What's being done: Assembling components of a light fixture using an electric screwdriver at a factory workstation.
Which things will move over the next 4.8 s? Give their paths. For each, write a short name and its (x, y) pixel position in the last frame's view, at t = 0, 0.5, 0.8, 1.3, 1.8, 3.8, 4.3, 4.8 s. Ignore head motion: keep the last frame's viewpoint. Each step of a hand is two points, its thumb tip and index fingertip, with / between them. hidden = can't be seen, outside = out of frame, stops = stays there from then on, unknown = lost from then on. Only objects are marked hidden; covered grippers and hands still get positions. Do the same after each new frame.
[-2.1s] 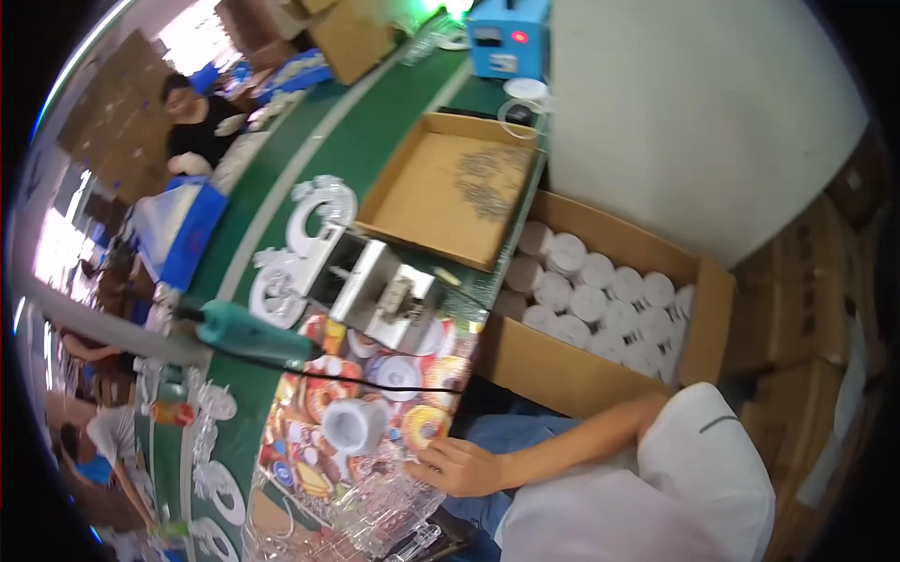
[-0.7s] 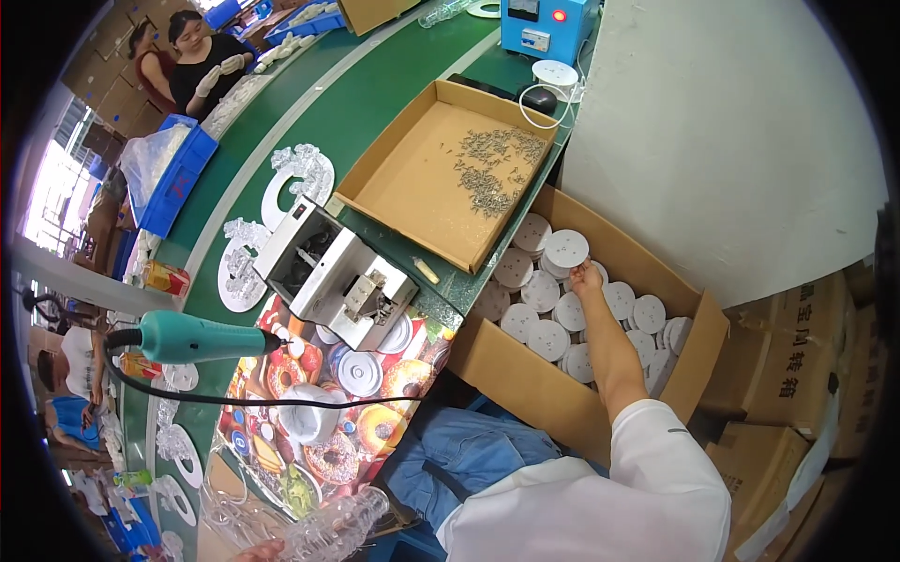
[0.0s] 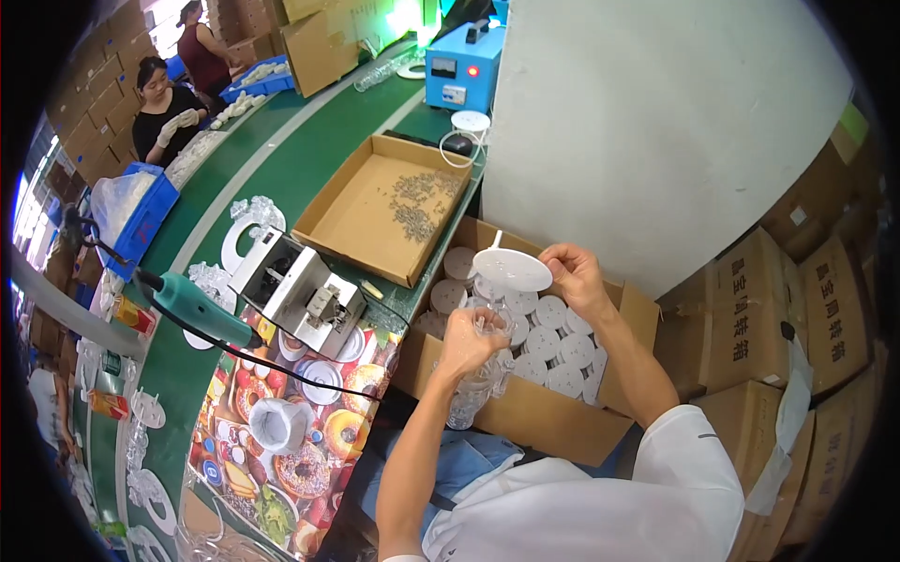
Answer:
clear plastic lamp body: (481, 358) (472, 386) (471, 391) (471, 399) (444, 424) (255, 441) (263, 448) (259, 449)
white round base with pegs: (512, 268) (496, 300) (491, 312) (488, 321) (462, 337) (208, 422) (240, 379) (243, 373)
teal electric screwdriver: (201, 311) (201, 311) (201, 311) (201, 311) (201, 311) (238, 234) hidden hidden
left hand: (503, 343)/(493, 333) (501, 350)/(498, 340) (499, 350)/(497, 340) (498, 354)/(500, 332) (463, 369)/(447, 332) (173, 473)/(168, 413) (246, 412)/(194, 380) (247, 407)/(201, 368)
right hand: (550, 259)/(543, 261) (529, 291)/(524, 292) (514, 306)/(515, 304) (510, 320)/(510, 317) (523, 330)/(490, 298) (210, 226)/(213, 185) unknown

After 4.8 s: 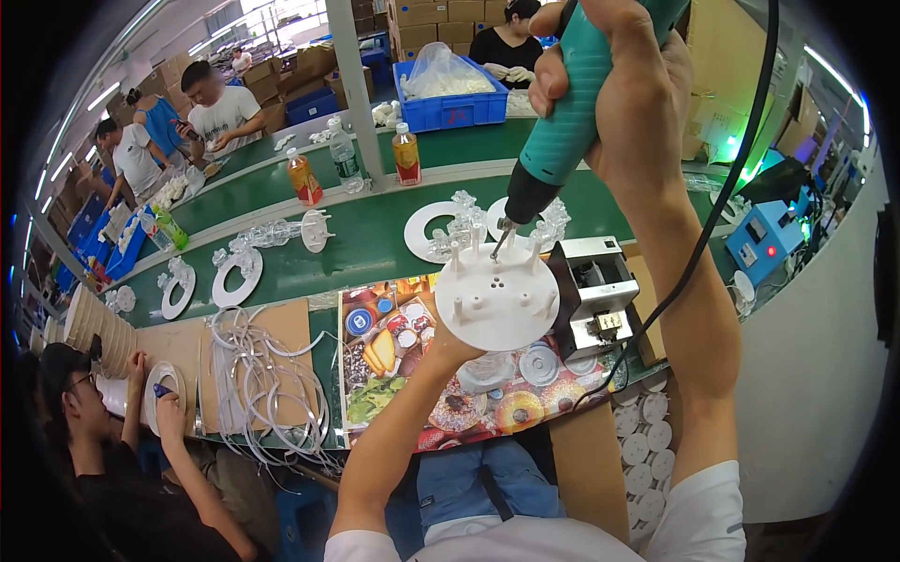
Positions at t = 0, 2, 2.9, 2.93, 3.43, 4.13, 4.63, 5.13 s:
clear plastic lamp body: (488, 361) (503, 341) (490, 351) (478, 356) (488, 364) (490, 365) (494, 367) (488, 352)
white round base with pegs: (496, 295) (462, 290) (465, 289) (456, 292) (490, 295) (495, 297) (493, 299) (474, 287)
teal electric screwdriver: (574, 105) (678, 281) (719, 227) (719, 213) (593, 131) (599, 168) (597, 175) (725, 175)
left hand: (520, 328)/(514, 266) (497, 293)/(476, 254) (487, 319)/(482, 266) (487, 320)/(477, 268) (506, 328)/(491, 273) (511, 332)/(483, 268) (496, 307)/(496, 259) (480, 303)/(470, 260)
right hand: outside/(567, 11) (652, 277)/(665, 249) (716, 194)/(705, 159) (724, 176)/(708, 140) outside/(567, 0) (586, 7)/(570, 25) (576, 19)/(559, 34) (764, 90)/(740, 71)

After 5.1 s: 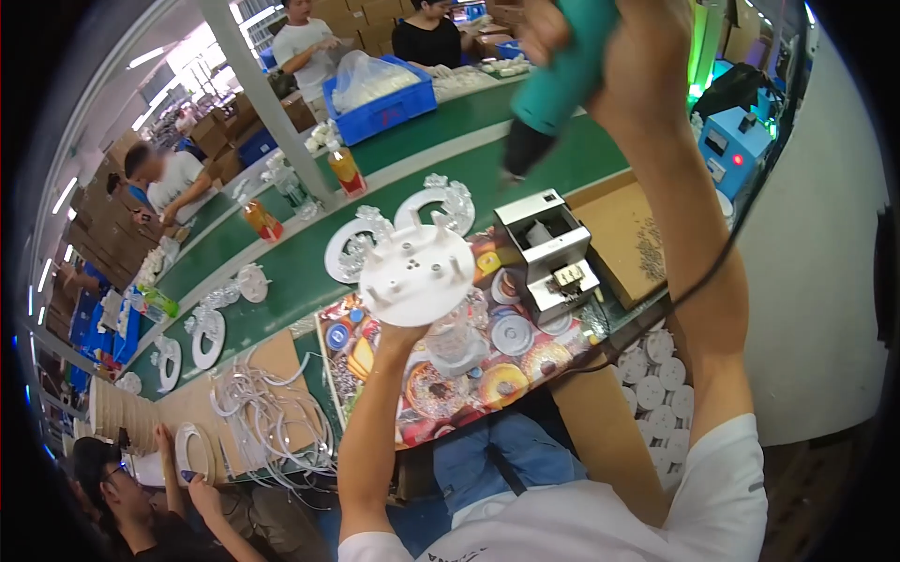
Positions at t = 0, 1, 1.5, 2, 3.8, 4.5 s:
clear plastic lamp body: (447, 332) (440, 336) (455, 341) (452, 338) (405, 320) (313, 190)
white round base with pegs: (416, 274) (387, 286) (426, 279) (426, 277) (340, 255) (360, 127)
teal electric screwdriver: (558, 77) (600, 209) (399, 91) (317, 148) (575, 250) (575, 245)
left hand: (427, 287)/(405, 250) (390, 301)/(380, 265) (452, 303)/(419, 255) (458, 292)/(454, 255) (381, 264)/(374, 239) (354, 140)/(342, 126)
right hand: outside (570, 208)/(576, 177) outside (225, 67)/(240, 45) (543, 269)/(554, 216) (543, 271)/(558, 211)

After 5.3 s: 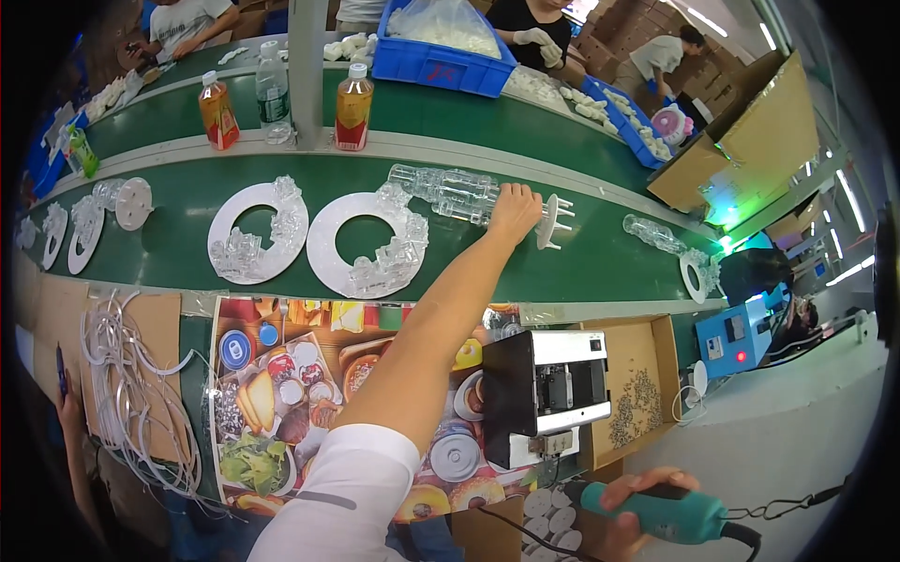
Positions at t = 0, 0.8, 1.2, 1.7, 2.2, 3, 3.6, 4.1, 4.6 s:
clear plastic lamp body: (461, 195) (440, 169) stops
white round base with pegs: (550, 221) (509, 207) stops
teal electric screwdriver: (658, 510) (645, 530) (629, 534) (597, 555) (582, 526) (590, 496) (578, 444) (588, 436) (597, 429)
left hand: (524, 208)/(524, 200) (446, 219)/(456, 195) (439, 414)/(433, 369) (425, 407)/(410, 365) (437, 422)/(416, 392) (424, 435)/(408, 400) (421, 433)/(399, 404) (435, 423)/(418, 398) (435, 424)/(416, 399)
right hand: (608, 520)/(671, 472) (565, 513)/(626, 457) (529, 486)/(580, 437) (530, 476)/(581, 418) (547, 439)/(594, 384) (539, 418)/(597, 352) (534, 407)/(577, 325) unknown

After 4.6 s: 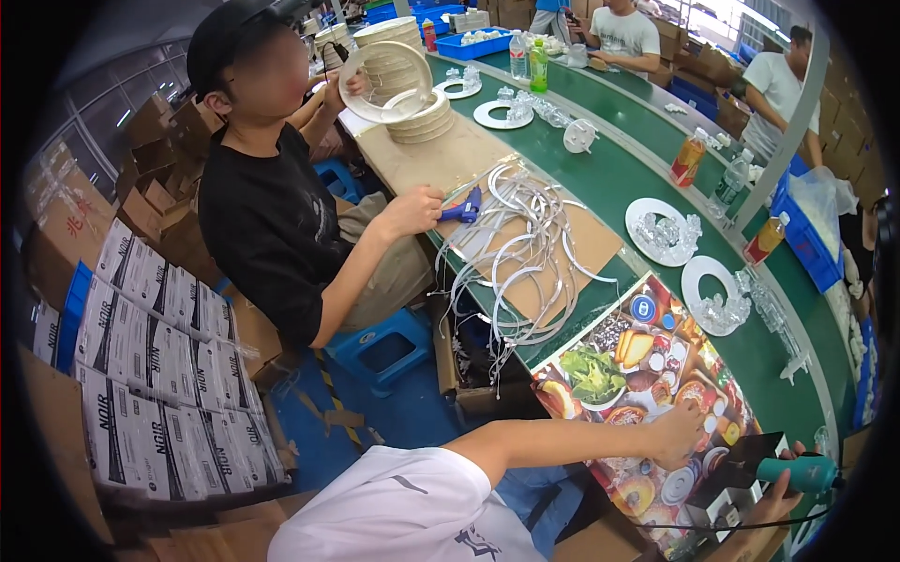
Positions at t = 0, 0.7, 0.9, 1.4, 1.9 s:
right hand: (784, 467)/(811, 444) (791, 460)/(812, 441) (785, 466)/(808, 444) (809, 506)/(813, 487) (795, 476)/(814, 457)

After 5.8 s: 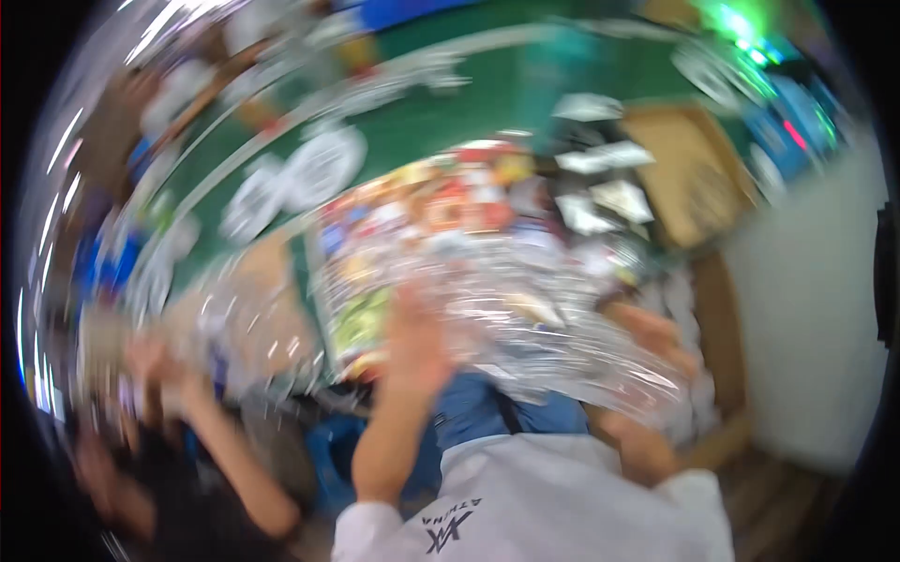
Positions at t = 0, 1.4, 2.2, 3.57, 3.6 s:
clear plastic lamp body: (562, 344) (516, 348) (637, 343) (544, 366) (537, 366)
white round base with pegs: hidden (675, 303) (730, 339) (649, 334) (644, 340)
left hand: (392, 294)/(420, 268) (477, 375)/(456, 321) (673, 363)/(665, 346) (649, 348)/(643, 314) (642, 351)/(636, 313)
right hand: (617, 400)/(666, 338) (675, 313)/(674, 313) (764, 322)/(747, 328) (660, 340)/(665, 322) (671, 346)/(670, 319)

